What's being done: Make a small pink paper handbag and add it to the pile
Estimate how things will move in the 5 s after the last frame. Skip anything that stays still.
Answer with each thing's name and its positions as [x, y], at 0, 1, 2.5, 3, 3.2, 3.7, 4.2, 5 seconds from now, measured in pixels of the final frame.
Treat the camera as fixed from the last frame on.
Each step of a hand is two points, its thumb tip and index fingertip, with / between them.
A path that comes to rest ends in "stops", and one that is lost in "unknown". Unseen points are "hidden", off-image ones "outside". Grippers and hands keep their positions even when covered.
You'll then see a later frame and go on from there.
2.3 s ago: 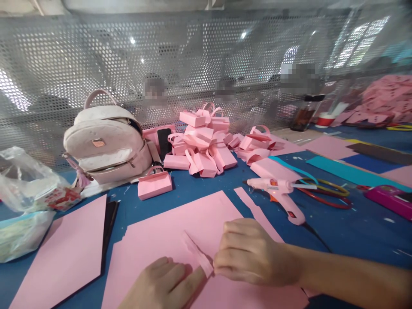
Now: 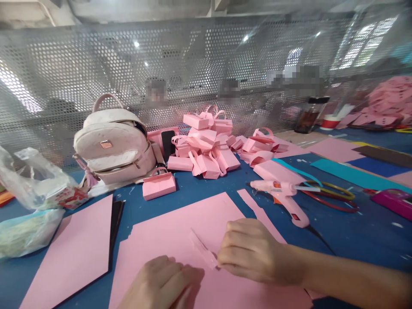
small pink paper handbag: [159, 185] [163, 186] [187, 229] [190, 229] [189, 229] stops
short pink paper strip: [204, 249] [219, 247] [203, 235] [207, 233] [207, 233] [198, 227] [196, 234] [197, 226]
left hand: [191, 277]/[202, 271] [161, 176]/[159, 170] [177, 220]/[181, 213] [174, 219]/[178, 214] unknown
right hand: [220, 260]/[222, 262] [243, 235]/[251, 242] [206, 210]/[214, 211] [212, 209]/[216, 207] [213, 206]/[216, 206] [220, 230]/[205, 229] [213, 252]/[192, 224] [211, 283]/[189, 253]

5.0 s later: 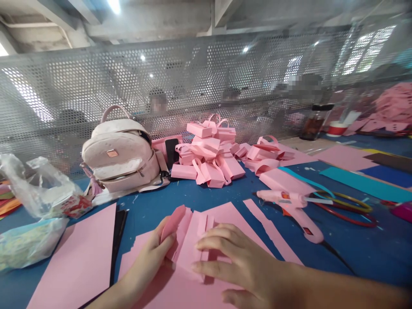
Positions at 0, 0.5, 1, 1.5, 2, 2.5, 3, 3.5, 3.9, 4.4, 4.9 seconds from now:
small pink paper handbag: [190, 244] [192, 242] [196, 248] [198, 255] [199, 260] [196, 252] [198, 240] [201, 237] [197, 239] [195, 252] [196, 257]
short pink paper strip: [202, 240] [205, 246] [210, 253] [213, 265] [212, 273] [206, 269] [205, 260] [199, 254] [198, 259] [197, 266] [198, 274]
right hand: [218, 306]/[194, 271] [220, 254]/[200, 240] [217, 230]/[211, 218] [215, 240]/[205, 223] [212, 242]/[201, 234] [214, 238]/[206, 232] [213, 246]/[204, 222] [210, 251]/[202, 222] [211, 258]/[204, 229] [215, 243]/[207, 218] [210, 265]/[204, 249]

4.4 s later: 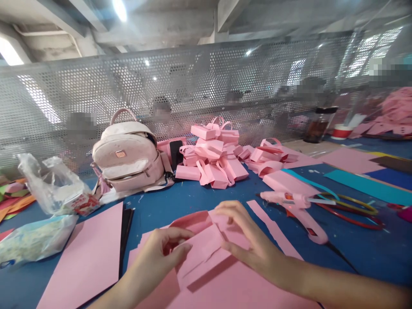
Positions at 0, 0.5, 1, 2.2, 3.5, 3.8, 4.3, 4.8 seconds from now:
small pink paper handbag: [201, 249] [202, 253] [199, 250] [200, 233] [199, 240] stops
short pink paper strip: [203, 262] [204, 270] [199, 267] [202, 234] [197, 235] stops
left hand: [194, 243]/[200, 243] [197, 249]/[201, 236] [194, 245]/[198, 248] [194, 233]/[197, 222] [187, 228]/[193, 225] [189, 229]/[194, 229] stops
right hand: [220, 241]/[212, 217] [216, 262]/[210, 246] [221, 261]/[211, 261] [222, 281]/[200, 244] [222, 236]/[210, 223] [221, 256]/[212, 224] [228, 230]/[216, 228] [227, 257]/[214, 238]

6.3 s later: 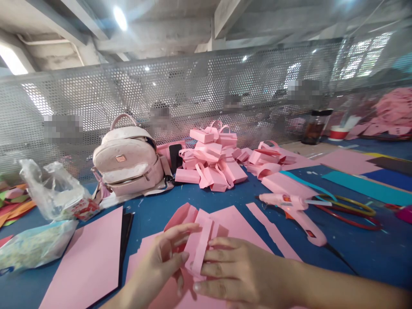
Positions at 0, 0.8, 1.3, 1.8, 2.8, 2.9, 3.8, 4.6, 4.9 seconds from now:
short pink paper strip: [202, 245] [200, 240] [201, 241] [199, 236] hidden hidden hidden hidden hidden
left hand: [195, 248]/[198, 225] [192, 244]/[195, 215] [192, 245]/[195, 219] [190, 242]/[192, 214] [173, 257]/[184, 272] [173, 257]/[184, 272] [183, 259]/[214, 256] [182, 253]/[197, 255] [182, 258]/[196, 251]
right hand: outside/[196, 288] [220, 267]/[200, 231] [222, 291]/[197, 260] [223, 272]/[199, 245] [225, 244]/[224, 234] [225, 242]/[221, 230] [228, 240]/[217, 235] [233, 242]/[208, 241] [223, 247]/[205, 240]

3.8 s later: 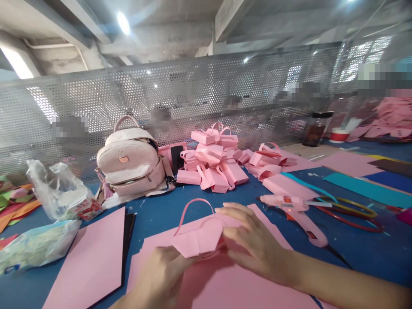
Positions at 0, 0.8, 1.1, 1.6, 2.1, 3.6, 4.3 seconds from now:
small pink paper handbag: [200, 238] [199, 248] [198, 246] [200, 252] [203, 251] [184, 211] [184, 200]
left hand: [185, 258]/[216, 255] [184, 252]/[199, 254] [184, 258]/[198, 251] [191, 268]/[198, 264] [211, 265]/[210, 254] [179, 220]/[180, 212] [176, 192]/[173, 196]
right hand: [229, 240]/[219, 235] [234, 242]/[210, 241] [225, 248]/[207, 240] [225, 256]/[202, 234] [229, 263]/[204, 230] [231, 252]/[214, 238] [232, 256]/[219, 257]

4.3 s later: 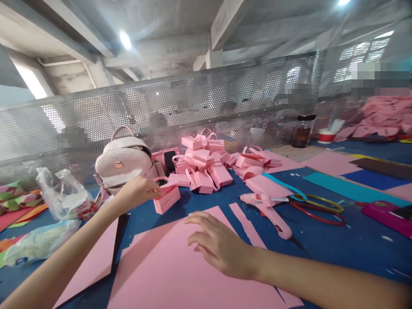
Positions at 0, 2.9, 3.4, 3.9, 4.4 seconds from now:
small pink paper handbag: [167, 198] [198, 129] [197, 131] stops
left hand: [161, 192]/[159, 195] [199, 128]/[195, 124] unknown
right hand: [203, 244]/[191, 245] [198, 290]/[202, 290] [203, 293]/[204, 292] unknown

